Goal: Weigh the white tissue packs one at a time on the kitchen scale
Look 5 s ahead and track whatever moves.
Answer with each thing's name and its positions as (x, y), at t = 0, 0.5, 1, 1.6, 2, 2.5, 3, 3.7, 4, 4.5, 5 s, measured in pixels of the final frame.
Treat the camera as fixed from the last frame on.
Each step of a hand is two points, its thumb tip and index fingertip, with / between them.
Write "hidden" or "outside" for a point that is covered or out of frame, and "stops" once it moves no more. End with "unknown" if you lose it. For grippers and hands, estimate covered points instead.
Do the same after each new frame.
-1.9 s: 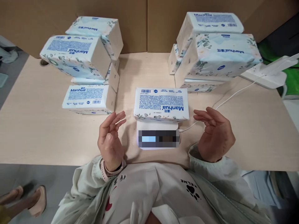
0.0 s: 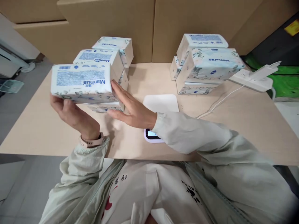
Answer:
white Manhua tissue pack: (84, 82) (93, 83) stops
white Manhua tissue pack: (213, 65) (213, 65) (208, 65) (166, 102) (166, 102) (166, 102) (166, 102) (166, 102) (166, 102) (166, 80) (155, 76)
left hand: (70, 98)/(66, 88) (143, 82)/(147, 63) (181, 80)/(187, 62) (130, 117)/(139, 111) (129, 116)/(138, 117) (129, 115)/(138, 118) (129, 114)/(138, 119) (131, 116)/(137, 115) (135, 115)/(138, 109) (150, 89)/(148, 84) (146, 80)/(141, 76)
right hand: (106, 113)/(104, 81) (249, 78)/(236, 73) (224, 98)/(229, 71) (210, 115)/(197, 106) (215, 115)/(191, 115) (215, 112)/(192, 115) (218, 112)/(193, 115) (217, 111)/(193, 113) (214, 112)/(196, 110) (177, 86)/(177, 82) (166, 83)/(167, 82)

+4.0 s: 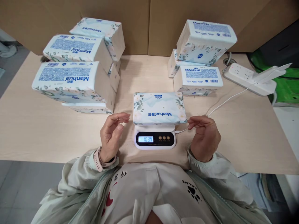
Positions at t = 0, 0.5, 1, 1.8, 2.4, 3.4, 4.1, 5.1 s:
white Manhua tissue pack: (159, 108) (161, 82) (149, 75) (150, 70) stops
white Manhua tissue pack: (199, 80) (199, 80) (199, 80) (204, 81) (161, 111) stops
left hand: (122, 124)/(126, 115) (139, 93)/(139, 85) (139, 77)/(134, 73) (173, 89)/(184, 87) (120, 124)/(127, 121) (122, 126)/(131, 129) (123, 125)/(131, 128) (124, 123)/(132, 125)
right hand: (212, 123)/(192, 118) (173, 89)/(174, 83) (162, 83)/(163, 80) (229, 99)/(225, 80) (208, 122)/(194, 114) (210, 119)/(190, 117) (209, 119)/(189, 118) (207, 116)/(187, 117)

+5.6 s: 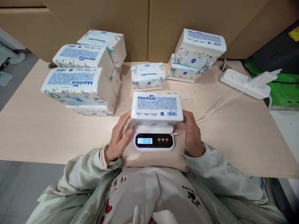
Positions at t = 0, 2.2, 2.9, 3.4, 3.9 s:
white Manhua tissue pack: (157, 108) (150, 46) stops
white Manhua tissue pack: (199, 49) (231, 88) (157, 114) (158, 111) (158, 111)
left hand: (133, 130)/(136, 112) (210, 88)/(212, 77) (135, 136)/(138, 114) (113, 130)/(118, 122) (114, 128)/(119, 129)
right hand: (185, 122)/(176, 110) (257, 100)/(234, 89) (170, 134)/(172, 112) (232, 136)/(211, 119) (239, 136)/(213, 121)

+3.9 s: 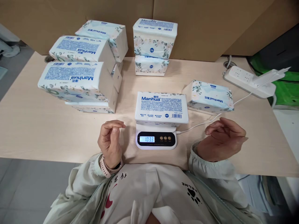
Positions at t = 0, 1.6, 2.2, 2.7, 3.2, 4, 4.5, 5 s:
white Manhua tissue pack: (162, 109) (162, 109) (154, 77) stops
white Manhua tissue pack: (209, 96) (209, 96) (209, 96) (209, 96) (215, 94) (160, 111) stops
left hand: (116, 126)/(121, 127) (125, 121)/(127, 115) (144, 90)/(139, 78) (151, 81)/(141, 66) (208, 79)/(213, 83) (120, 118)/(123, 102) (120, 118)/(127, 107) (120, 117)/(128, 110)
right hand: (246, 136)/(219, 120) (230, 131)/(200, 126) (168, 91)/(171, 71) (173, 86)/(179, 65) (248, 93)/(239, 84) (206, 117)/(204, 101) (218, 115)/(200, 105) (214, 116)/(193, 109)

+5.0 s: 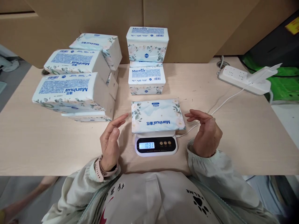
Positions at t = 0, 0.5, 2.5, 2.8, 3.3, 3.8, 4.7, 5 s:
white Manhua tissue pack: (70, 93) (70, 93) (133, 98) (154, 109) stops
left hand: (117, 126)/(125, 118) (115, 127)/(126, 122) (98, 130)/(115, 105) (135, 127)/(143, 109) (123, 126)/(126, 108) (117, 124)/(126, 119) (116, 124)/(123, 120) (122, 124)/(125, 114)
right hand: (212, 118)/(190, 112) (209, 119)/(187, 114) (187, 109)/(155, 85) (190, 127)/(178, 106) (206, 122)/(186, 113) (198, 123)/(182, 118) (199, 122)/(183, 121) (198, 123)/(183, 116)

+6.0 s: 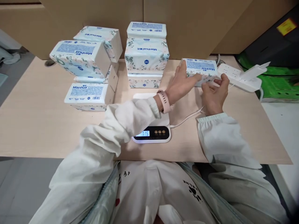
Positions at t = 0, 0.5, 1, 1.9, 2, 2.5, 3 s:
white Manhua tissue pack: (201, 71) (195, 66) stops
white Manhua tissue pack: (89, 96) (89, 96) (108, 98) (154, 103) stops
right hand: (202, 83)/(218, 74) (143, 95)/(137, 98) unknown

